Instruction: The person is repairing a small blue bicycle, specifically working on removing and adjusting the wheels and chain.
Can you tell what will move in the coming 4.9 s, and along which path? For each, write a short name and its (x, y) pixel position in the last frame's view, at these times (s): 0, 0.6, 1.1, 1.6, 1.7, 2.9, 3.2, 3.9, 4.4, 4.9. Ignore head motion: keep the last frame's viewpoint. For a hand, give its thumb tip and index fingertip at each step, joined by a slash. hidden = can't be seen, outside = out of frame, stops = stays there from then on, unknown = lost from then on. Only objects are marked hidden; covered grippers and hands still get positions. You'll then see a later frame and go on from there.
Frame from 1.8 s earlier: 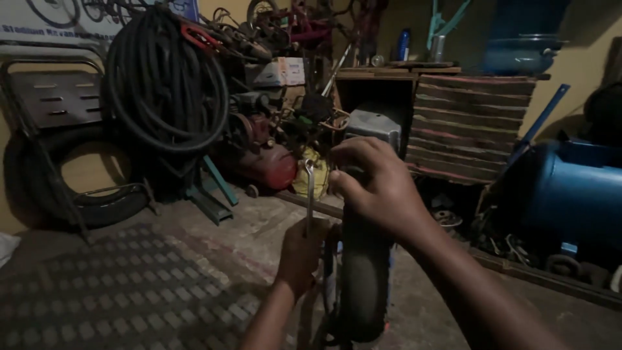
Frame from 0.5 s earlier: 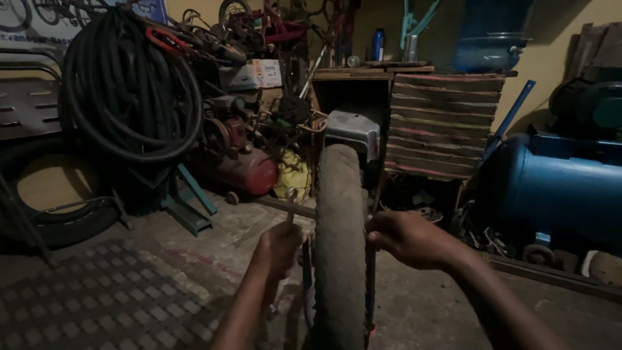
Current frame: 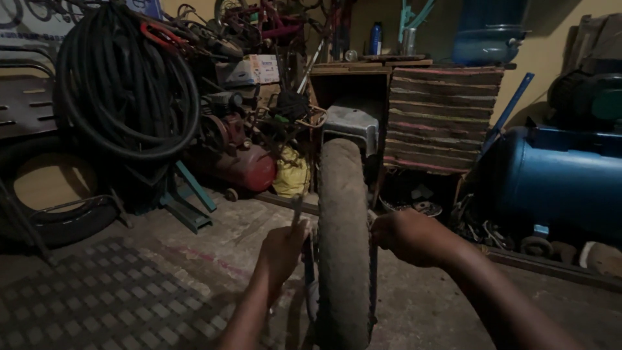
small blue bicycle: (313, 287) (311, 289) (314, 299) (314, 298) (315, 300) stops
bicycle front wheel: (343, 243) (348, 244) (356, 245) stops
metal wrench: (296, 216) (298, 219) (287, 233) stops
left hand: (306, 224)/(306, 244) (305, 226)/(304, 243) (307, 240)/(305, 251) (308, 226)/(302, 247) (304, 227)/(303, 238) (308, 227)/(305, 246) stops
right hand: (377, 239)/(375, 240) (377, 237)/(376, 240) (380, 240)/(379, 240) (385, 241)/(389, 243) (384, 243)/(389, 246) (382, 241)/(386, 246) (382, 242)/(388, 247) (383, 242)/(386, 245) (390, 241)/(396, 246) (383, 240)/(388, 245)

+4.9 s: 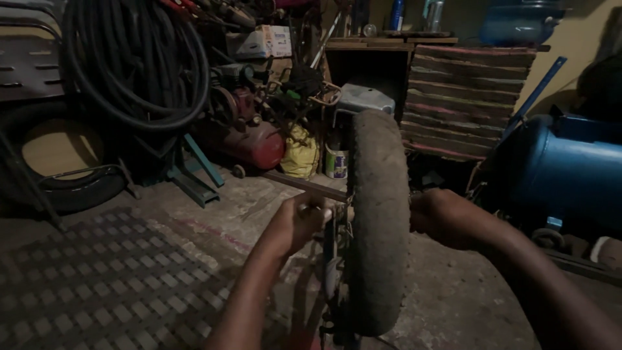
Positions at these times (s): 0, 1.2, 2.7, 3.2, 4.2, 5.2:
bicycle front wheel: (377, 222) (392, 217) (392, 218) (390, 218) (388, 220) (385, 220)
left hand: (329, 204)/(324, 212) (331, 203)/(333, 210) (334, 204)/(334, 204) (330, 200)/(329, 213) stops
right hand: (404, 218)/(407, 223) (422, 220)/(427, 220) (423, 214)/(426, 216) (422, 208)/(418, 217) (420, 214)/(420, 222) (425, 214)/(426, 224)

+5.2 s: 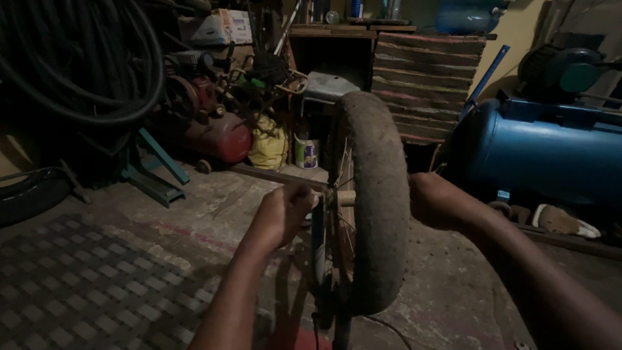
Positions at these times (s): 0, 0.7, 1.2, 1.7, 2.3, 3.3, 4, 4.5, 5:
small blue bicycle: (321, 272) (320, 270) (317, 272) (324, 284) (326, 282) (342, 250) (352, 251) (348, 263) (333, 252)
bicycle front wheel: (369, 202) (371, 198) (360, 201) (362, 198) (362, 199) (358, 184) (367, 189) (415, 112) (467, 124)
metal wrench: hidden (256, 255) (264, 264) (269, 278) hidden hidden hidden hidden hidden
left hand: (317, 196)/(311, 196) (312, 187)/(313, 194) (298, 197)/(310, 192) (306, 202)/(306, 190) (307, 199)/(312, 187) (302, 181)/(311, 185) (306, 186)/(312, 199) (331, 229)/(314, 223) (301, 204)/(281, 218)
right hand: (406, 194)/(407, 204) (404, 188)/(403, 199) (370, 220)/(377, 190) (381, 198)/(390, 175) (376, 218)/(382, 190) (375, 207)/(371, 190) (388, 162)/(401, 144) (473, 105)/(472, 93) (490, 115)/(512, 99)

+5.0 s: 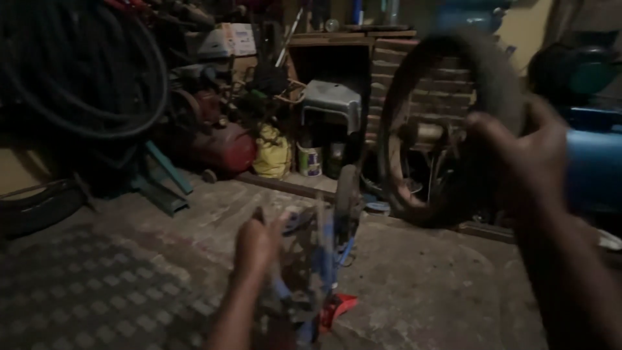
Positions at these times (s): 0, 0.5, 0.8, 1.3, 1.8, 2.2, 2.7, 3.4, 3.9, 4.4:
small blue bicycle: (321, 267) (322, 262) (314, 268) (326, 277) (321, 270) (318, 260) (320, 248) (329, 249) (336, 245) (330, 252)
bicycle front wheel: (449, 131) (429, 216) (424, 221) (418, 208) (453, 227) (434, 262) (317, 313) (284, 312) stops
metal wrench: hidden (231, 212) (215, 209) hidden hidden hidden hidden hidden hidden hidden
left hand: (288, 215)/(269, 230) (258, 211)/(232, 230) (237, 202)/(218, 228) (304, 207)/(265, 185) (284, 210)/(267, 187) (294, 181)/(285, 152) (265, 175)/(262, 148) (272, 179)/(243, 150) (256, 177)/(233, 162) (273, 260)/(272, 249)
right hand: (474, 122)/(501, 104) (439, 188)/(461, 170) (441, 194)/(450, 175) (454, 178)/(452, 165) (483, 200)/(485, 164) (451, 237)/(444, 199) outside/(299, 344) (365, 265)/(356, 248) (444, 255)/(443, 223) (448, 269)/(442, 255)

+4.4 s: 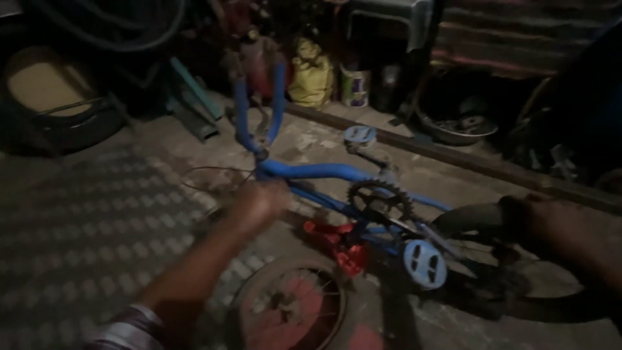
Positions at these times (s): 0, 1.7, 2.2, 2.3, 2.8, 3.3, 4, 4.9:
small blue bicycle: (355, 199) hidden (384, 207) (385, 206) (372, 185) (377, 187) (379, 177) (349, 180)
metal wrench: hidden hidden (385, 152) (435, 114) (558, 166) (589, 242) (466, 271) (383, 296)
left hand: (281, 208)/(281, 195) (246, 266)/(242, 251) (400, 156)/(394, 138) (465, 111)/(458, 101) (401, 183)/(364, 166) (396, 192)/(353, 174) (363, 194)/(351, 159) (332, 199)/(310, 176)

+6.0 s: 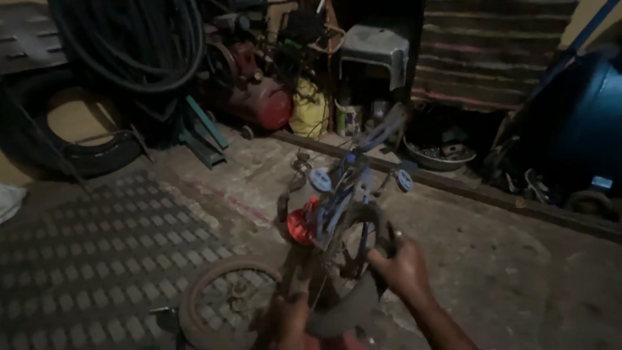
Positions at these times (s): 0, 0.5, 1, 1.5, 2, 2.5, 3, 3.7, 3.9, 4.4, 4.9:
small blue bicycle: (340, 204) (350, 227) (349, 227) (353, 225) (349, 225) (350, 224) (351, 224) (347, 225) (343, 225) (351, 226) (357, 228)
metal wrench: (397, 239) (429, 310) (434, 306) (403, 259) (390, 275) (413, 301) (441, 262) (417, 282) (404, 286) (403, 277) (428, 276)
left hand: (307, 294)/(303, 287) (320, 306)/(317, 311) (334, 291)/(310, 279) (371, 279)/(354, 249) (373, 278)/(357, 254) (372, 280)/(357, 252) (376, 282)/(355, 255) (374, 278)/(367, 260) (384, 291)/(365, 255) (416, 321)/(390, 291) outside/(418, 326)
right hand: (371, 252)/(384, 246) (411, 308)/(431, 291) (442, 314)/(453, 308) (404, 262)/(397, 250) (397, 281)/(387, 267) (392, 274)/(392, 280) (424, 249)/(413, 259) (446, 281)/(454, 279) (420, 300)/(430, 295) (421, 288)/(422, 292) (460, 279)/(452, 269)

